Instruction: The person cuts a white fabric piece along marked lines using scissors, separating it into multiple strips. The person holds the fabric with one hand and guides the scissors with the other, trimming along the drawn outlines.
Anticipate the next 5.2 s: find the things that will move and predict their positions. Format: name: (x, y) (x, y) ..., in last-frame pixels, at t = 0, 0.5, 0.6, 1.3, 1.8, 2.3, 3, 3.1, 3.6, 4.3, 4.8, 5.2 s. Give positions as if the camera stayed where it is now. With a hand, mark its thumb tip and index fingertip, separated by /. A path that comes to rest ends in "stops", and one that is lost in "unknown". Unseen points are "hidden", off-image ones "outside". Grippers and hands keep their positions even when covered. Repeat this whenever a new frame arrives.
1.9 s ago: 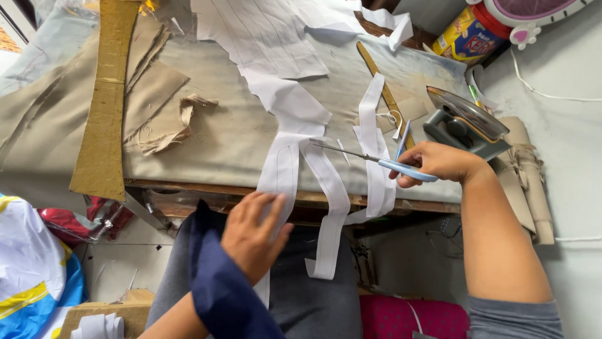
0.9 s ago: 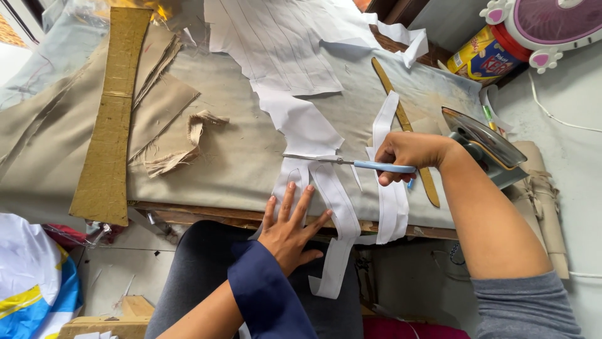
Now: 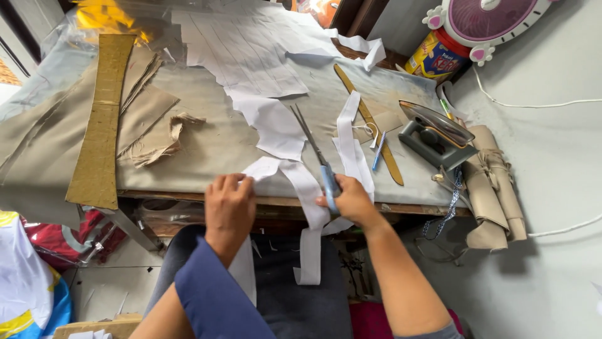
blue-handled scissors: (325, 168) (406, 170) (419, 147) (358, 181) (344, 147) (409, 150) (403, 153) (416, 135) (398, 139) (362, 279) (358, 282) (355, 286)
narrow white fabric strip: (315, 212) (399, 207) (416, 183) (392, 128) (392, 128) (392, 128) (414, 150) (424, 145) (356, 179) (370, 186) (352, 190) (340, 189)
wide white fabric strip: (243, 240) (227, 192) (280, 202) (307, 192) (307, 187) (301, 176) (290, 84) (288, 105) stops
left hand: (249, 193)/(251, 186) (264, 174)/(275, 174) (283, 144)/(291, 146) (297, 133)/(300, 133) (301, 136)/(307, 135) (288, 109)/(292, 111) (322, 134)/(319, 109) (341, 167)/(341, 145) (325, 188)/(317, 164) (346, 230)/(346, 200) (341, 239)/(346, 206) (338, 241)/(343, 204)
right hand: (313, 206)/(324, 193) (388, 205)/(399, 195) (396, 170)/(408, 164) (370, 178)/(353, 203) (343, 149)/(344, 170) (382, 166)/(396, 178) (377, 180)/(390, 176) (380, 158)/(396, 157) (373, 170)/(368, 173) (373, 330)/(344, 309) (368, 332)/(344, 315) (364, 333)/(348, 322)

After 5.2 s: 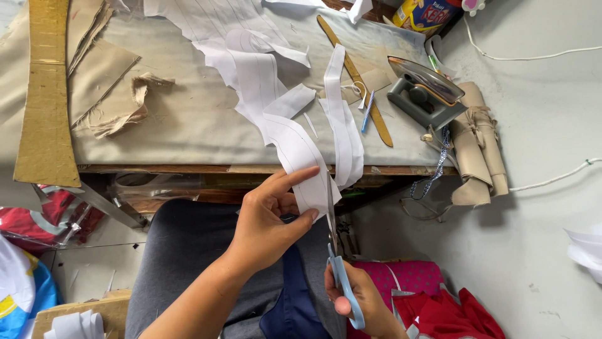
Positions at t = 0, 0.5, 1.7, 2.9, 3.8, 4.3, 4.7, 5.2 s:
blue-handled scissors: (336, 254) (336, 263) (333, 271) (329, 266) stops
narrow white fabric strip: (298, 155) (292, 160) (306, 172) (322, 183) (324, 180) (329, 186) (323, 191) (323, 198)
left hand: (316, 211)/(319, 171) (312, 217)/(317, 171) (318, 220)/(319, 174) (316, 247)/(319, 174) (321, 222)/(318, 175) (320, 239)/(324, 180) (320, 247)/(321, 179) (322, 249)/(323, 188)
right hand: (345, 301)/(329, 289) (342, 308)/(338, 305) (331, 311)/(330, 314) (328, 305)/(322, 310) (322, 305)/(325, 313) (328, 305)/(326, 313) (322, 302)/(322, 309) (322, 300)/(322, 308)

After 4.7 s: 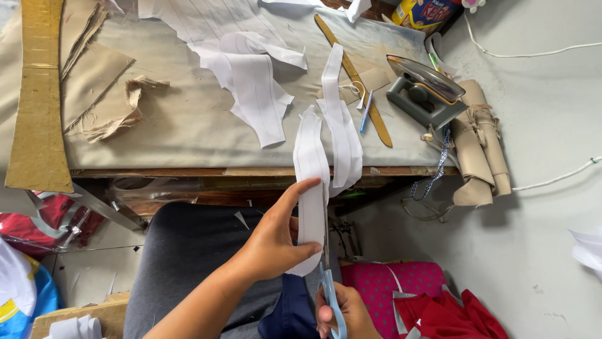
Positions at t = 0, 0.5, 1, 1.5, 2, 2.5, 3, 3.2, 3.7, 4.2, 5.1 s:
narrow white fabric strip: (311, 198) (311, 205) (317, 203) (319, 207) (322, 214) (321, 225) (325, 198) (325, 199) (324, 208) (324, 216) (323, 198)
left hand: (318, 249)/(319, 181) (320, 252)/(321, 190) (322, 219)/(323, 179) (320, 231)/(327, 184) (318, 242)/(329, 190) (320, 254)/(333, 201) (329, 205)/(331, 176) (327, 211)/(332, 178) (327, 227)/(333, 184) (326, 239)/(334, 190) (330, 203)/(333, 177)
right hand: (322, 304)/(322, 311) (322, 302)/(322, 311) (321, 301)/(318, 307) (316, 298)/(319, 304) (325, 294)/(321, 302) (328, 289)/(323, 296) (322, 295)/(324, 302) (314, 291)/(323, 302) (328, 296)/(324, 301) (327, 295)/(322, 298) (326, 302)/(323, 306)

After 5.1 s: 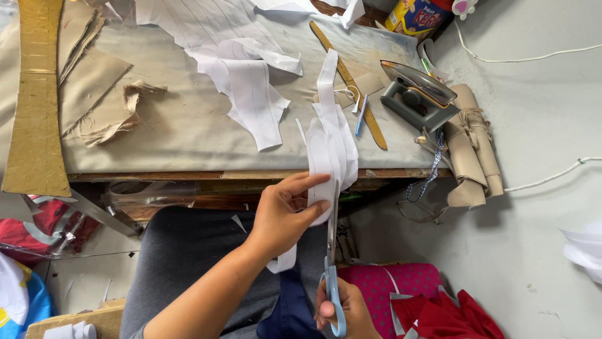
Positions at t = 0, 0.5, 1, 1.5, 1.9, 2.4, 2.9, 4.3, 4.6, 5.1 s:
blue-handled scissors: (330, 264) (331, 263) (330, 265) (329, 266) (330, 266) (333, 262) (337, 262) (345, 255) (341, 273) (339, 274)
narrow white fabric strip: (319, 200) (321, 205) (320, 206) (320, 212) (322, 215) (324, 223) (320, 227) (302, 223) (299, 204) (302, 208)
left hand: (327, 204)/(329, 178) (327, 211)/(332, 184) (327, 213)/(332, 185) (327, 224)/(328, 176) (326, 231)/(331, 183) (327, 240)/(336, 196) (322, 248)/(339, 196) (326, 203)/(332, 192) (312, 205)/(310, 177) (317, 214)/(321, 167)
right hand: (323, 303)/(321, 307) (327, 306)/(319, 302) (320, 303)/(321, 306) (319, 303)/(319, 309) (324, 306)/(321, 307) (321, 296)/(321, 299) (320, 297)/(326, 301) (337, 300)/(328, 296) (356, 322)/(328, 313) (351, 327)/(332, 313)

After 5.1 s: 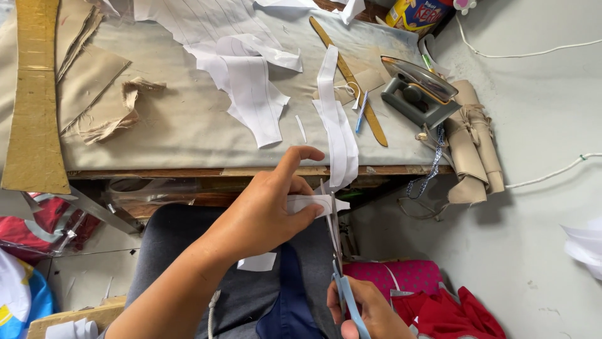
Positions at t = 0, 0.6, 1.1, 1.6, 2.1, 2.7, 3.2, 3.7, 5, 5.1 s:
blue-handled scissors: (340, 270) (340, 268) (344, 267) (351, 274) (364, 275) (372, 276) (352, 270) (478, 111) (323, 255) (324, 255)
narrow white fabric strip: (303, 204) (309, 212) (310, 211) (312, 215) (312, 222) (310, 213) (302, 197) hidden (289, 143) (291, 144)
left hand: (318, 210)/(322, 164) (322, 219)/(328, 164) (324, 219)/(330, 159) (323, 226)/(330, 152) (324, 237)/(335, 151) (327, 234)/(332, 138) (299, 209)/(274, 163) outside (314, 196)/(312, 157) (315, 198)/(314, 158)
right hand: (352, 323)/(332, 309) (352, 324)/(334, 308) (352, 319)/(339, 307) (364, 320)/(357, 317) (381, 321)/(384, 319) (391, 322)/(394, 316) (340, 309)/(364, 318) (452, 187)/(421, 174) (324, 298)/(316, 294) (324, 296)/(315, 292)

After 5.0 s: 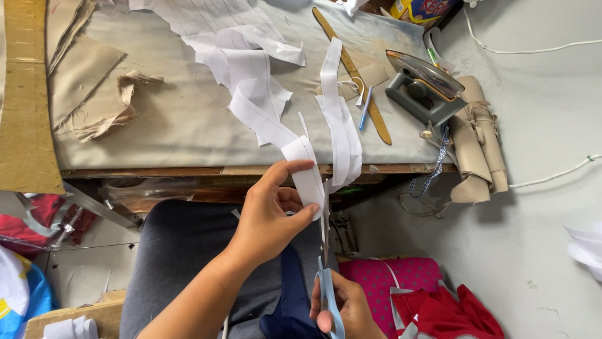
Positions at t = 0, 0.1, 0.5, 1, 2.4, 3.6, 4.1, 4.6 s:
narrow white fabric strip: (290, 151) (292, 152) (292, 152) (298, 156) (302, 160) (309, 159) (314, 166) (318, 176)
left hand: (315, 206)/(314, 165) (316, 209)/(316, 167) (313, 211)/(316, 169) (310, 217)/(322, 175) (308, 234)/(319, 174) (314, 205)/(317, 170) (317, 215)/(322, 174) (320, 223)/(326, 179)
right hand: (325, 314)/(316, 304) (324, 310)/(314, 301) (322, 312)/(318, 310) (328, 316)/(334, 316) (322, 305)/(326, 317) (316, 305)/(322, 315) (318, 299)/(317, 310) (319, 296)/(316, 304)

